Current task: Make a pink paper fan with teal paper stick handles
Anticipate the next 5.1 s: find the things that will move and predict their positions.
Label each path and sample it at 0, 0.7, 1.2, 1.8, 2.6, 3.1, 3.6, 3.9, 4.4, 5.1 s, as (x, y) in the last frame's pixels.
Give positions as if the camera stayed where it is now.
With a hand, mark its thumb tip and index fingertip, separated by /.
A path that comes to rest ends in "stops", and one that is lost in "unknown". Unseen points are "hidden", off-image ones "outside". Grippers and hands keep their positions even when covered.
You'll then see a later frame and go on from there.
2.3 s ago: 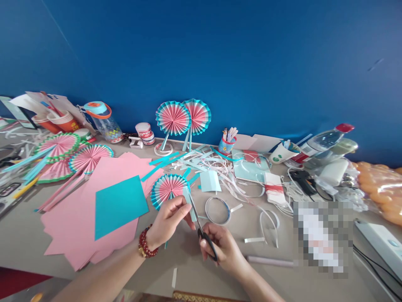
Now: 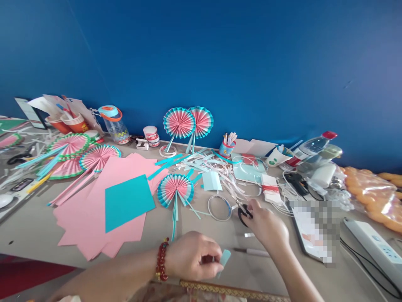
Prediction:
light teal paper strip: (223, 261) (211, 231) (201, 258) (193, 256) (202, 245) (207, 253) stops
left hand: (221, 270)/(215, 272) (218, 234)/(210, 239) (194, 249)/(196, 259) (179, 251)/(183, 255) (201, 228)/(199, 235) (216, 223)/(218, 225) (218, 227)/(224, 227) (217, 226)/(223, 227) (224, 230)/(223, 219) (223, 230)/(229, 225)
right hand: (243, 212)/(248, 210) (212, 240)/(216, 244) (206, 262)/(210, 276) (202, 260)/(208, 273) (227, 222)/(221, 221) (231, 225)/(226, 225) (231, 226)/(229, 222) (236, 226)/(232, 223) (227, 229)/(227, 235) (232, 227)/(229, 223)

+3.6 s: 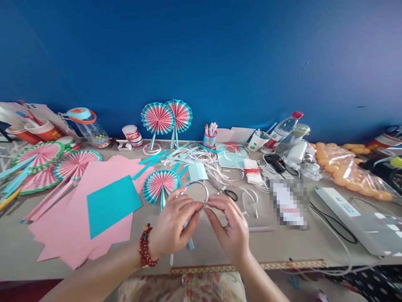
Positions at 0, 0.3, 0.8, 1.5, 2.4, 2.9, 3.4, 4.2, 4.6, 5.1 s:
light teal paper strip: (189, 238) (189, 238) (189, 238) (189, 238) (189, 238) (189, 238) (189, 238) (183, 226) (181, 224) (184, 225)
thin white tape roll: (196, 195) (198, 197) (201, 197) (197, 196) (196, 197) (198, 198) (198, 186) (198, 192) stops
left hand: (198, 212)/(205, 211) (197, 211)/(204, 211) (204, 213)/(202, 203) (203, 214)/(209, 209) (198, 215)/(208, 208) (199, 216)/(211, 207) (199, 199)/(210, 192) (176, 238)/(181, 230) (185, 221)/(187, 234) (187, 226)/(186, 238)
right hand: (211, 209)/(208, 205) (216, 208)/(211, 205) (207, 212)/(208, 218) (211, 210)/(207, 206) (211, 210)/(208, 214) (210, 212)/(208, 215) (215, 227)/(213, 222) (199, 234)/(196, 218) (193, 236)/(193, 216) (194, 223)/(196, 225)

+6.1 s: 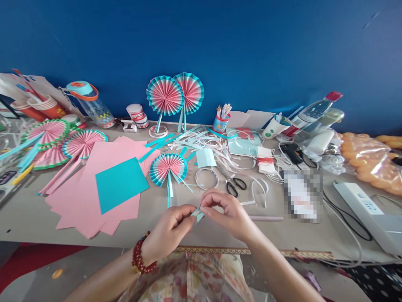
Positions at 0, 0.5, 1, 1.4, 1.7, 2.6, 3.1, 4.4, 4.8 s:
left hand: (197, 213)/(198, 225) (198, 213)/(193, 229) (198, 214)/(195, 229) (197, 213)/(191, 231) (196, 212)/(192, 232) (193, 210)/(194, 226) stops
right hand: (203, 207)/(205, 213) (205, 206)/(206, 213) (206, 205)/(205, 211) (204, 207)/(204, 214) (224, 190)/(219, 187) (212, 200)/(210, 204) (203, 204)/(202, 200) (200, 206)/(196, 210) (203, 206)/(200, 210)

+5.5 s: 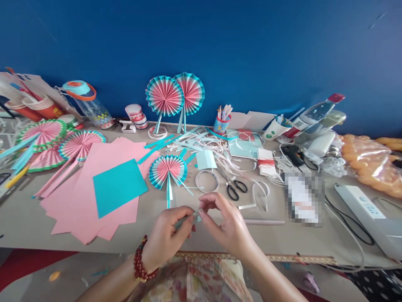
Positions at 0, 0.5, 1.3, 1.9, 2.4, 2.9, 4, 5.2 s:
thin white tape roll: (207, 181) (207, 181) (207, 181) (207, 181) (207, 181) (207, 181) (208, 183) (192, 200)
left hand: (195, 215)/(195, 230) (197, 215)/(197, 230) (198, 216)/(199, 231) (196, 216)/(197, 234) (199, 221)/(200, 236) (199, 222)/(201, 237) (191, 217)/(194, 212) (195, 222)/(209, 210)
right hand: (206, 211)/(201, 202) (203, 214)/(198, 216) (202, 218)/(199, 219) (213, 212)/(206, 203) (200, 219)/(204, 217) (200, 215)/(209, 219) (216, 195)/(211, 196) (209, 214)/(209, 214)

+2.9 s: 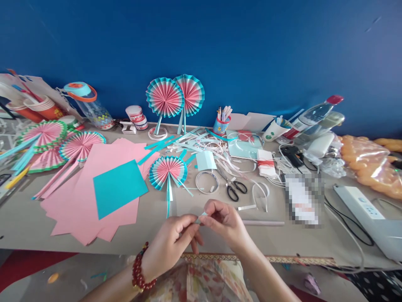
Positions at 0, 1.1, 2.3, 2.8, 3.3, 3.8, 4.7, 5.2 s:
light teal paper strip: (200, 218) (198, 216) hidden (198, 220) (198, 220) (198, 220) (206, 200) (207, 199)
thin white tape roll: (207, 182) (208, 184) (192, 201) (189, 198) (192, 194) (200, 173) (203, 178) (203, 178)
left hand: (200, 222)/(201, 237) (191, 218)/(194, 212) (195, 223)/(209, 211) (193, 217)/(202, 212) (181, 208)/(190, 207) (203, 184)/(209, 183) (203, 200)/(205, 205) (201, 198)/(208, 199)
right hand: (200, 216)/(209, 220) (216, 195)/(211, 197) (209, 215)/(209, 214) (210, 214)/(209, 219) (226, 220)/(225, 223) (210, 219)/(201, 204) (218, 208)/(217, 192) (214, 203)/(215, 206)

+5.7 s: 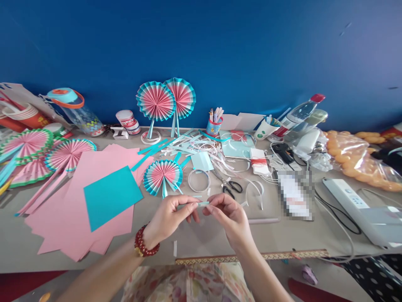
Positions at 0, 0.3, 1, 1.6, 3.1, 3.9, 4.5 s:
light teal paper strip: (202, 204) (202, 205) (203, 205) (203, 206) (218, 221) (220, 224) (219, 225)
left hand: (197, 203)/(203, 206) (198, 203)/(204, 205) (198, 204)/(205, 204) (199, 206)/(204, 206) (208, 216)/(209, 221) (204, 216)/(209, 224) (204, 215)/(209, 222)
right hand: (209, 205)/(211, 207) (210, 205)/(212, 208) (211, 205)/(214, 208) (209, 206)/(214, 209) (216, 220)/(219, 204) (219, 221)/(217, 223) (219, 222)/(214, 225)

